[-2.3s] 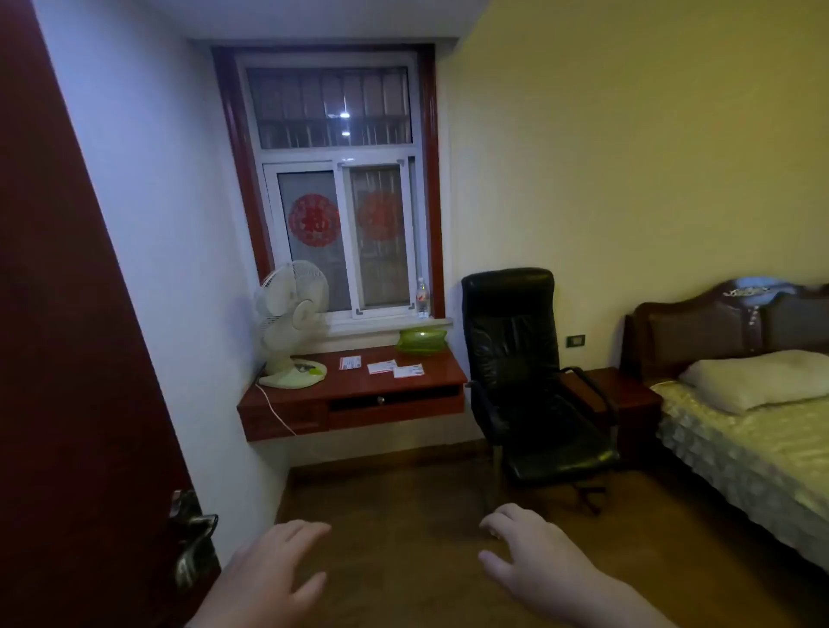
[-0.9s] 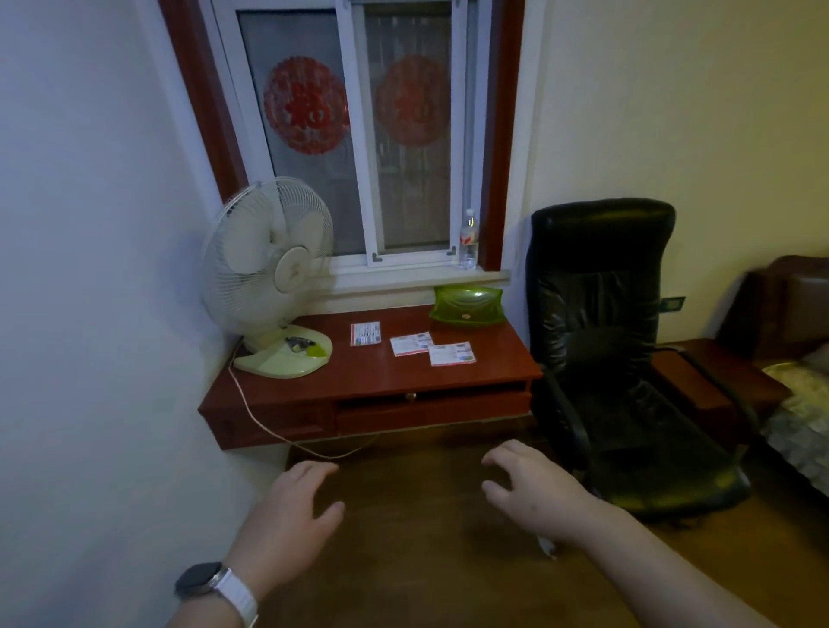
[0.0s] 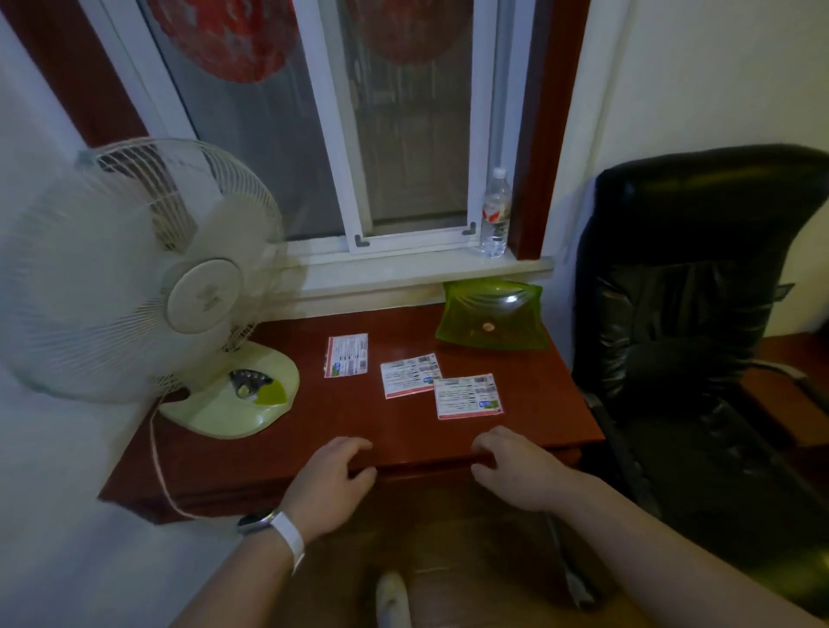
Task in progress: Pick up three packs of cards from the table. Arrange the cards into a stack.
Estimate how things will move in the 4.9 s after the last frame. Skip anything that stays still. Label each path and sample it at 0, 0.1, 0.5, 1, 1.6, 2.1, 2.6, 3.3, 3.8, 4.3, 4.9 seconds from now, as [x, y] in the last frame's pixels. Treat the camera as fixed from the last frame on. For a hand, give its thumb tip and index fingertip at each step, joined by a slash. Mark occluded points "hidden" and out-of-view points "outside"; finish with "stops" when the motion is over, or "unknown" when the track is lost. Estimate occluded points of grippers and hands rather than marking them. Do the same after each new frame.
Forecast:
red and white card pack: [468, 396] [468, 396] [468, 396] [460, 397] [475, 419] [423, 372] [369, 380] [356, 392] [348, 402] [334, 398] hidden
red and white card pack: [412, 375] [412, 375] [412, 375] [412, 375] [412, 375] [412, 375] [411, 379] [423, 408] [410, 381] [358, 364] [331, 383]
left hand: [375, 468]/[375, 443] [371, 439]/[374, 423] [371, 392]/[376, 390] [388, 381]/[392, 384] [400, 393]/[404, 400] [376, 363]/[392, 375] [363, 370]/[366, 365] [348, 376]/[359, 374] [335, 382]/[344, 386] [325, 360]/[343, 370] [319, 367]/[322, 360]
right hand: [468, 463]/[465, 447] [453, 436]/[455, 423] [434, 398]/[440, 392] [455, 394]/[461, 362] [460, 408]/[467, 388] [425, 352]/[417, 351] [402, 357]/[402, 354] [409, 387]/[413, 375] [407, 360]/[403, 354] [355, 340]/[352, 335] [355, 341]/[357, 335]

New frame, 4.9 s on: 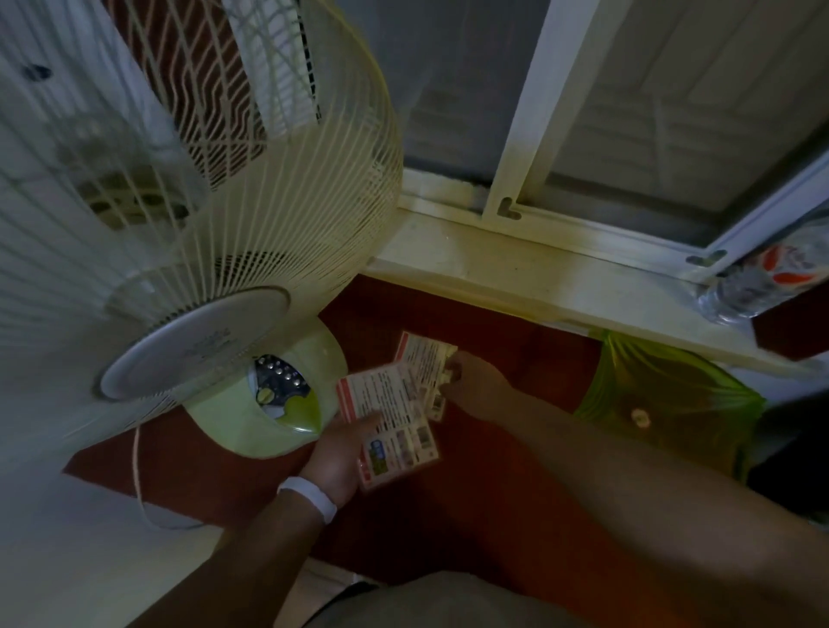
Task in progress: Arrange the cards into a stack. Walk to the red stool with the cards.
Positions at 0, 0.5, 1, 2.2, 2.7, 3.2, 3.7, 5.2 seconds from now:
red and white card pack: [389, 423] [366, 424] [372, 422] hidden hidden hidden hidden hidden
red and white card pack: [426, 373] [417, 392] [432, 404] [399, 421] [427, 442] [520, 489] outside hidden
left hand: [380, 418]/[386, 402] [359, 418]/[364, 405] [363, 417]/[369, 404] [402, 425]/[413, 414] [428, 443]/[441, 430] [529, 491]/[548, 483] outside unknown
right hand: [444, 385]/[447, 367] [412, 370]/[381, 356] [429, 386]/[415, 370] [414, 418]/[433, 412] [452, 456]/[470, 428] [539, 542]/[556, 487] outside unknown

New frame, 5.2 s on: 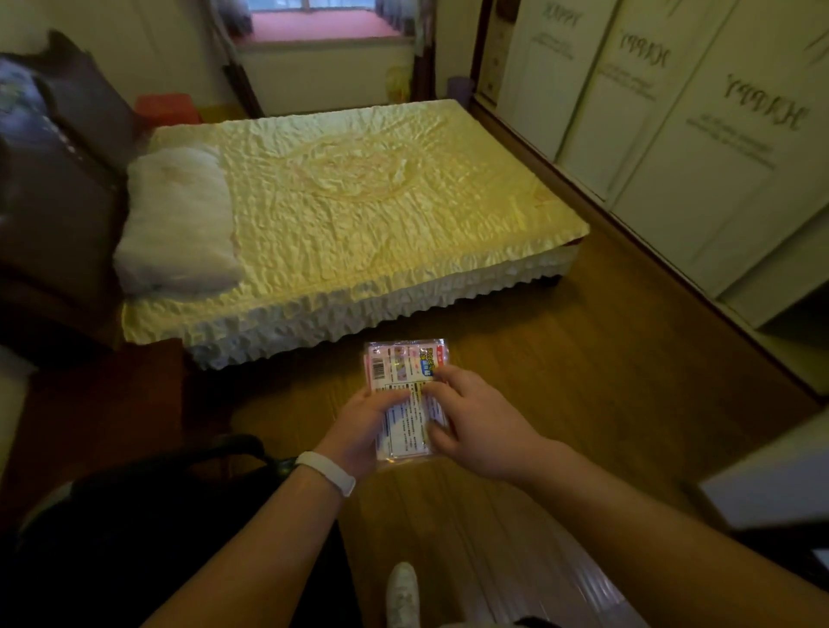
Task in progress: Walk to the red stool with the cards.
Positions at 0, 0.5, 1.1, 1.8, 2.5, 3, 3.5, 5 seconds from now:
red and white card pack: [408, 400] [505, 349] [662, 286] [663, 224] [679, 179] [770, 156] [763, 140] [684, 69]
left hand: [406, 394]/[412, 382] [505, 347]/[509, 340] [661, 286]/[660, 281] [661, 226]/[663, 228] [678, 181]/[684, 183] [771, 156]/[767, 161] [760, 142]/[762, 143] [683, 69]/[679, 71]
right hand: [425, 424]/[420, 379] [520, 363]/[521, 330] [685, 296]/[682, 269] [678, 226]/[681, 211] [688, 182]/[694, 170] [782, 158]/[784, 147] [776, 141]/[776, 131] [696, 67]/[688, 63]

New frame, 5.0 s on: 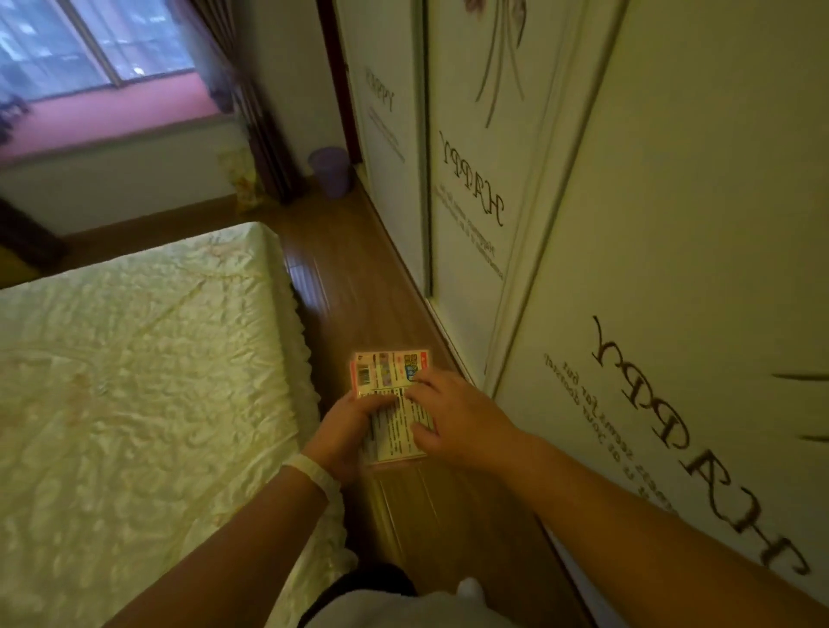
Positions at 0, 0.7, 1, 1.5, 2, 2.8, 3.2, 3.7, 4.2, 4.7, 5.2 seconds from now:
red and white card pack: [392, 405] [313, 265] [278, 227] [263, 178] [262, 123] [236, 90] [222, 83] [202, 59] [163, 72] [93, 66] [32, 81]
left hand: [393, 400]/[402, 383] [311, 263]/[318, 257] [278, 225]/[285, 222] [262, 178]/[268, 176] [260, 123]/[265, 124] [234, 90]/[239, 94] [220, 82]/[223, 87] [200, 56]/[201, 64] [160, 71]/[162, 78] [89, 66]/[90, 70] [28, 82]/[33, 89]
right hand: [406, 422]/[403, 382] [317, 266]/[316, 244] [282, 227]/[281, 209] [269, 177]/[265, 163] [269, 121]/[262, 110] [241, 85]/[235, 78] [228, 79]/[221, 74] [211, 56]/[199, 52] [172, 67]/[158, 65] [101, 61]/[87, 59] [43, 74]/[25, 73]

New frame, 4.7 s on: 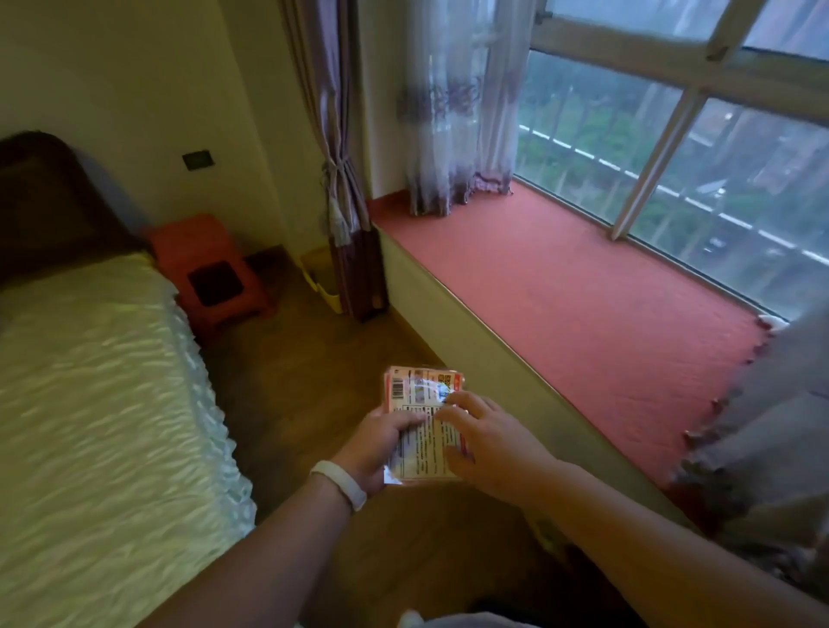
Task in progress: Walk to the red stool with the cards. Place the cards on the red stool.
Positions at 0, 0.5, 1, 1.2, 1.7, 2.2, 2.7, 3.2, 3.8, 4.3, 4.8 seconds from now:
red and white card pack: [424, 425] [352, 319] [329, 256] [316, 246] [249, 206] [217, 180] [210, 147] [193, 141] [150, 143] [160, 163] [191, 205]
left hand: [418, 416]/[426, 405] [346, 314]/[354, 317] [325, 251]/[330, 259] [311, 244]/[317, 252] [246, 205]/[251, 212] [215, 181]/[221, 186] [209, 147]/[211, 151] [191, 142]/[194, 145] [149, 145]/[153, 147] [158, 162]/[163, 165] [184, 207]/[187, 203]
right hand: [442, 448]/[431, 407] [371, 326]/[355, 302] [349, 254]/[331, 238] [333, 244]/[317, 229] [261, 200]/[248, 191] [226, 174]/[217, 168] [217, 141]/[206, 135] [198, 133]/[189, 129] [155, 137]/[150, 132] [168, 159]/[168, 155] [202, 206]/[200, 201]

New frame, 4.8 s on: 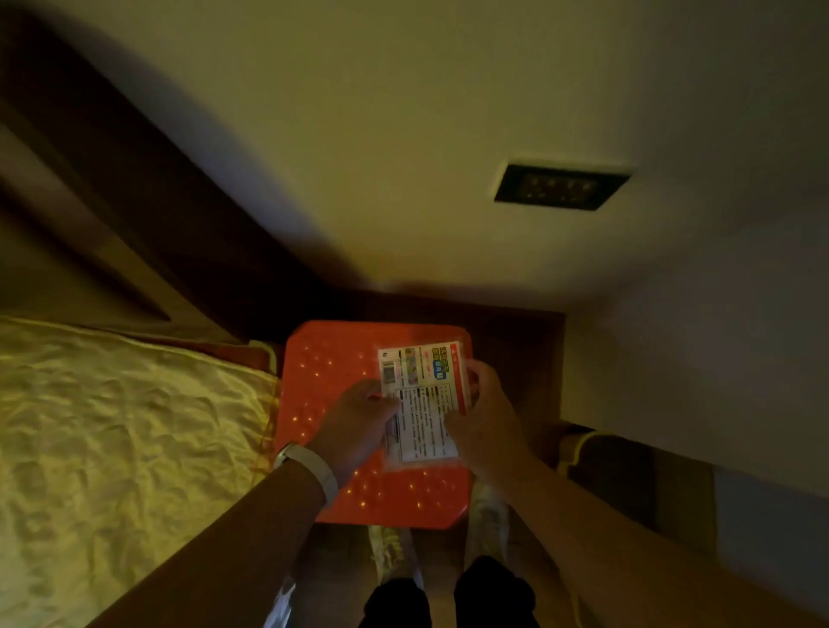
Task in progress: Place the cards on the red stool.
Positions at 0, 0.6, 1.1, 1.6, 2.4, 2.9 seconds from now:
red and white card pack: [424, 403] [417, 383] stops
left hand: [399, 396]/[413, 391] [392, 378]/[405, 373] [403, 432]/[386, 376] [399, 445]/[389, 399] [424, 387]/[403, 329] [419, 385]/[397, 330]
right hand: [452, 414]/[459, 364] [432, 407]/[445, 362] [421, 427]/[445, 368] [424, 429]/[441, 379] [423, 370]/[435, 328] [423, 373]/[434, 334]

